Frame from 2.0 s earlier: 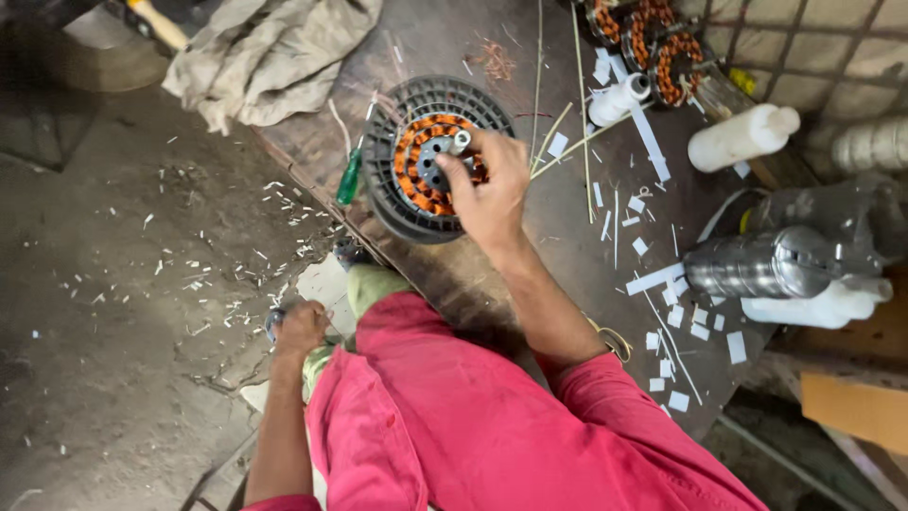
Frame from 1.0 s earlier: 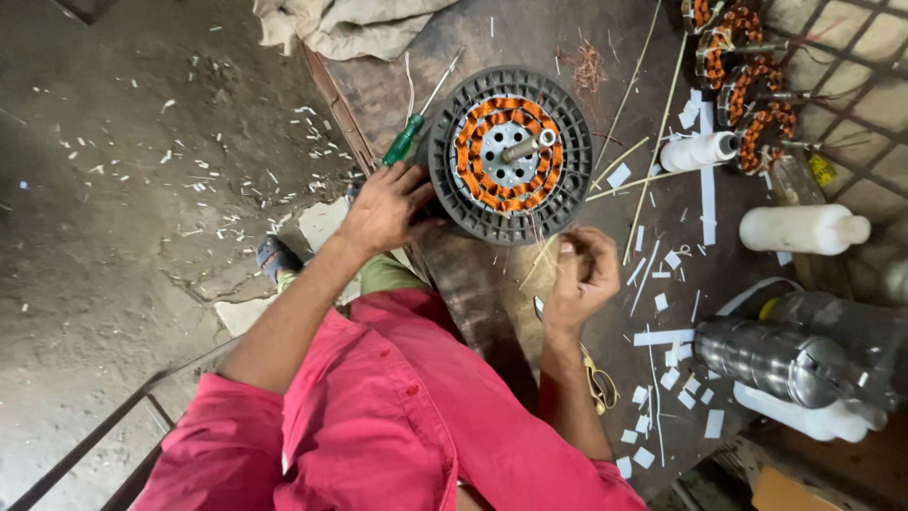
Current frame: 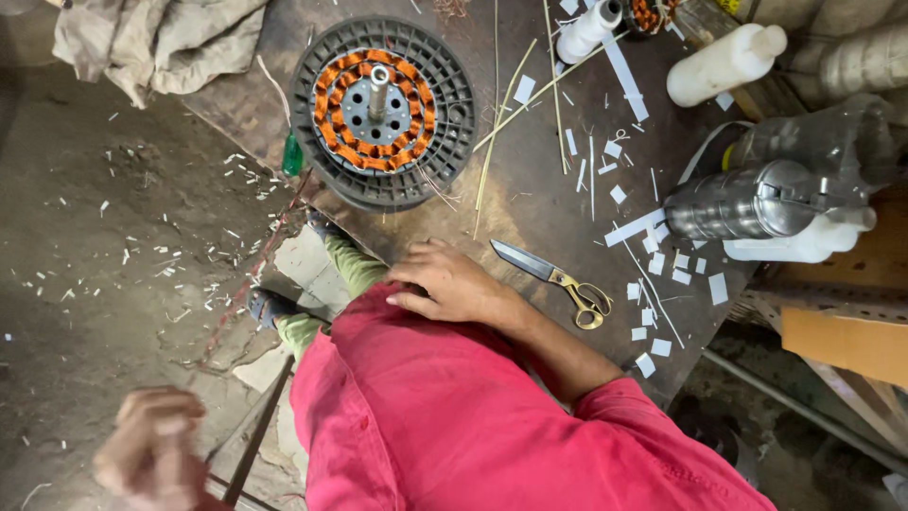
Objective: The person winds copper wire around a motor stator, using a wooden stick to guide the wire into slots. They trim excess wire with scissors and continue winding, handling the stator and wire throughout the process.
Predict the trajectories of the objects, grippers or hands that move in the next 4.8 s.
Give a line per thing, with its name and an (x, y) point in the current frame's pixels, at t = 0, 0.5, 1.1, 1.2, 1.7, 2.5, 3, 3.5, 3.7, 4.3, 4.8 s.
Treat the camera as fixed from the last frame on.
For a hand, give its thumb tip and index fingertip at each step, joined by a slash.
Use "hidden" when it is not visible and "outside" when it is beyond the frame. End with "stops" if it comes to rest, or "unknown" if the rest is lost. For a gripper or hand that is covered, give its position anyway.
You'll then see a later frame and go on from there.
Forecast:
twisted red and black wire: (227, 312) (338, 293) (562, 255) (522, 251) (476, 162) (448, 224) (482, 229) (478, 233) (471, 231) (225, 279) (286, 261)
left hand: (177, 406)/(202, 405) (529, 143)/(543, 140) (596, 316)/(555, 323) (562, 301)/(547, 300) (428, 130)/(442, 108) (382, 103)/(390, 85) (400, 121)/(403, 83) (405, 123)/(403, 77) (397, 119)/(395, 52) (247, 324)/(261, 288) (275, 267)/(286, 244)
right hand: (396, 302)/(391, 282) (476, 296)/(473, 282) (596, 309)/(595, 282) (554, 275)/(548, 243) (489, 166)/(480, 143) (435, 162)/(399, 133) (450, 157)/(392, 131) (459, 166)/(408, 130) (456, 150)/(426, 109) (267, 324)/(241, 271) (334, 316)/(319, 267)

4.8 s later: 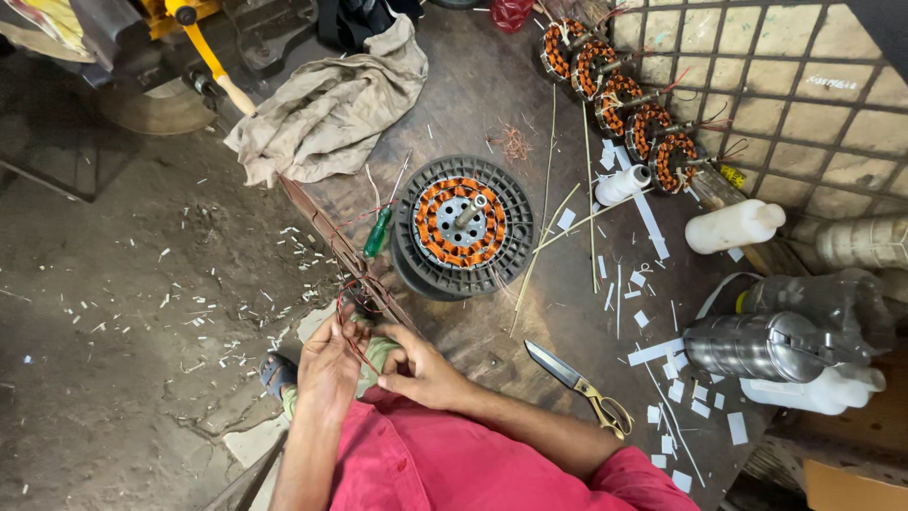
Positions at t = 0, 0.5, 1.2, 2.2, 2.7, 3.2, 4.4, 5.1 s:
brass-handled scissors: (583, 386) (583, 386) (585, 381) (359, 367) (363, 371) (370, 360) (367, 357) (374, 387)
twisted red and black wire: (349, 324) (315, 335) (307, 321) (340, 366) (334, 369) (328, 367) (362, 399) (301, 369)
left hand: (338, 328)/(349, 309) (316, 337)/(317, 319) (310, 335)/(306, 307) (340, 386)/(344, 356) (332, 393)/(334, 363) (325, 388)/(328, 359) (376, 401)/(373, 391) (310, 368)/(305, 361)
right hand: (381, 381)/(375, 334) (471, 389)/(462, 369) (615, 420)/(604, 381) (436, 372)/(411, 384) (410, 388)/(409, 389) (400, 389)/(411, 385) (368, 395)/(368, 366) (416, 426)/(422, 386)

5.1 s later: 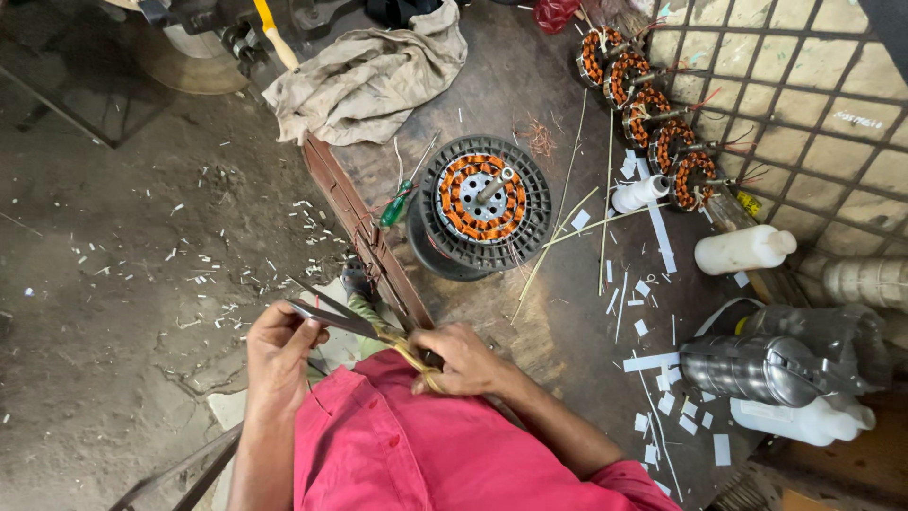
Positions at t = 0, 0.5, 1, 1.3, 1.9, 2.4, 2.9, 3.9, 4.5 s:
brass-handled scissors: (383, 335) (376, 328) (384, 328) (394, 316) (413, 286) (632, 267) (435, 298) (414, 289) (639, 255)
twisted red and black wire: (306, 319) (308, 312) (312, 310) (329, 329) (375, 359) (451, 326) (392, 340) (386, 364) (423, 335)
left hand: (315, 321)/(311, 313) (314, 312)/(300, 313) (320, 313)/(310, 304) (333, 334)/(328, 326) (371, 370)/(363, 368) (277, 401)/(274, 394) (389, 345)/(391, 334) (385, 370)/(385, 359) (287, 399)/(296, 387)
right hand: (410, 391)/(419, 356) (398, 380)/(422, 358) (402, 382)/(420, 357) (400, 374)/(397, 340) (386, 348)/(395, 325) (522, 309)/(547, 288) (401, 348)/(414, 330) (395, 364)/(401, 339) (526, 292)/(563, 274)

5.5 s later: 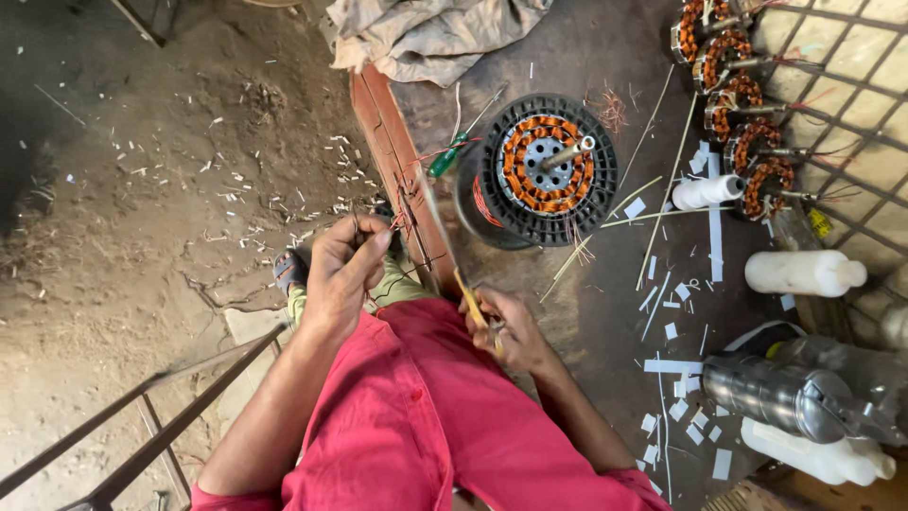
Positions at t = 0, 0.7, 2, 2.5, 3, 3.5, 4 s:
brass-handled scissors: (458, 277) (438, 279) (445, 262) (442, 291) (441, 293) (436, 285) (431, 279)
twisted red and black wire: (389, 236) (380, 244) (373, 255) (379, 268) (379, 261) (368, 273) (361, 271)
left hand: (381, 238)/(384, 241) (389, 248)/(391, 248) (395, 253)/(395, 254) (394, 266)/(393, 254) (385, 255)/(385, 255) (385, 260)/(390, 250) (379, 264)/(385, 255)
right hand: (471, 337)/(465, 310) (441, 347)/(479, 319) (452, 292)/(463, 286) (450, 352)/(481, 322) (447, 355)/(465, 327) (435, 336)/(468, 317) (434, 324)/(463, 309)

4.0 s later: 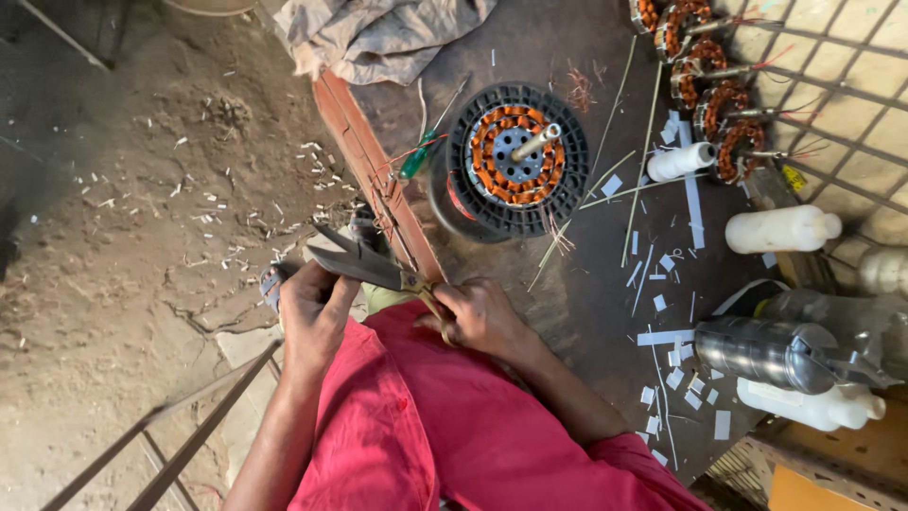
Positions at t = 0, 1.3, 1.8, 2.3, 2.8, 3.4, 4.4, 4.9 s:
brass-handled scissors: (410, 281) (349, 271) (392, 288) (417, 283) (407, 290) (408, 286) (417, 277) (412, 288)
twisted red and black wire: (336, 280) (328, 271) (321, 247) (351, 251) (354, 273) (352, 276) (346, 279) (345, 277)
left hand: (354, 271)/(360, 261) (306, 257)/(323, 263) (306, 222)/(325, 219) (344, 246)/(354, 237) (359, 257)/(359, 248) (355, 260)/(360, 254) (347, 251)/(351, 250) (358, 265)/(360, 244)
right hand: (417, 326)/(445, 308) (362, 312)/(368, 303) (411, 331)/(417, 321) (435, 340)/(434, 303) (422, 345)/(446, 317) (420, 332)/(449, 313) (424, 335)/(448, 300) (422, 341)/(457, 315)

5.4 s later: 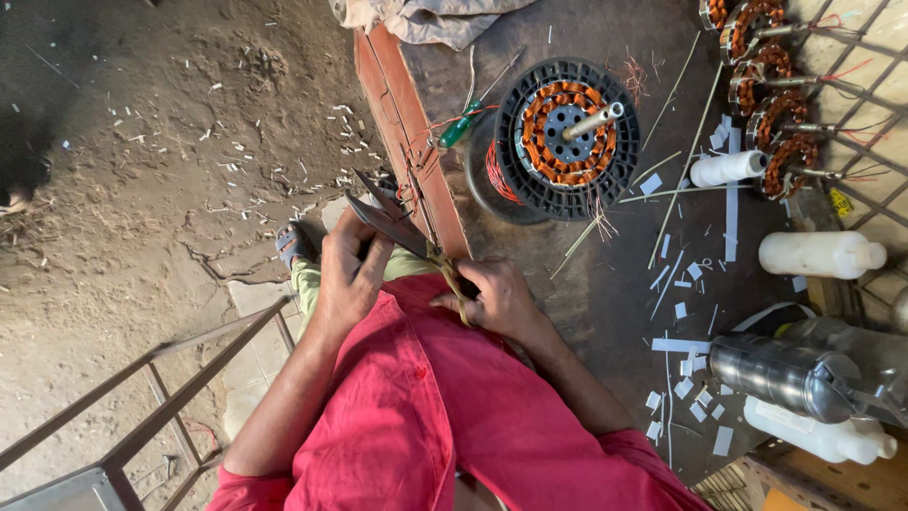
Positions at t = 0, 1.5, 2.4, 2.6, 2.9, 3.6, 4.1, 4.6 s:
brass-handled scissors: (438, 260) (551, 317) stops
twisted red and black wire: (369, 244) (382, 251) (393, 278) (394, 284) (403, 292) (332, 259) (234, 295) (338, 246)
left hand: (382, 233)/(388, 218) (383, 249)/(389, 255) (396, 284)/(400, 287) (392, 290)/(398, 291) (391, 299)/(394, 294) (334, 267)/(331, 263) (52, 324)/(69, 319) (304, 265)/(309, 261)
right hand: (433, 308)/(472, 288) (480, 286)/(477, 263) (398, 285)/(394, 272) (400, 292)/(403, 283) (411, 291)/(410, 287) (347, 296)/(325, 251) (408, 275)/(406, 273) (400, 278)/(401, 274)

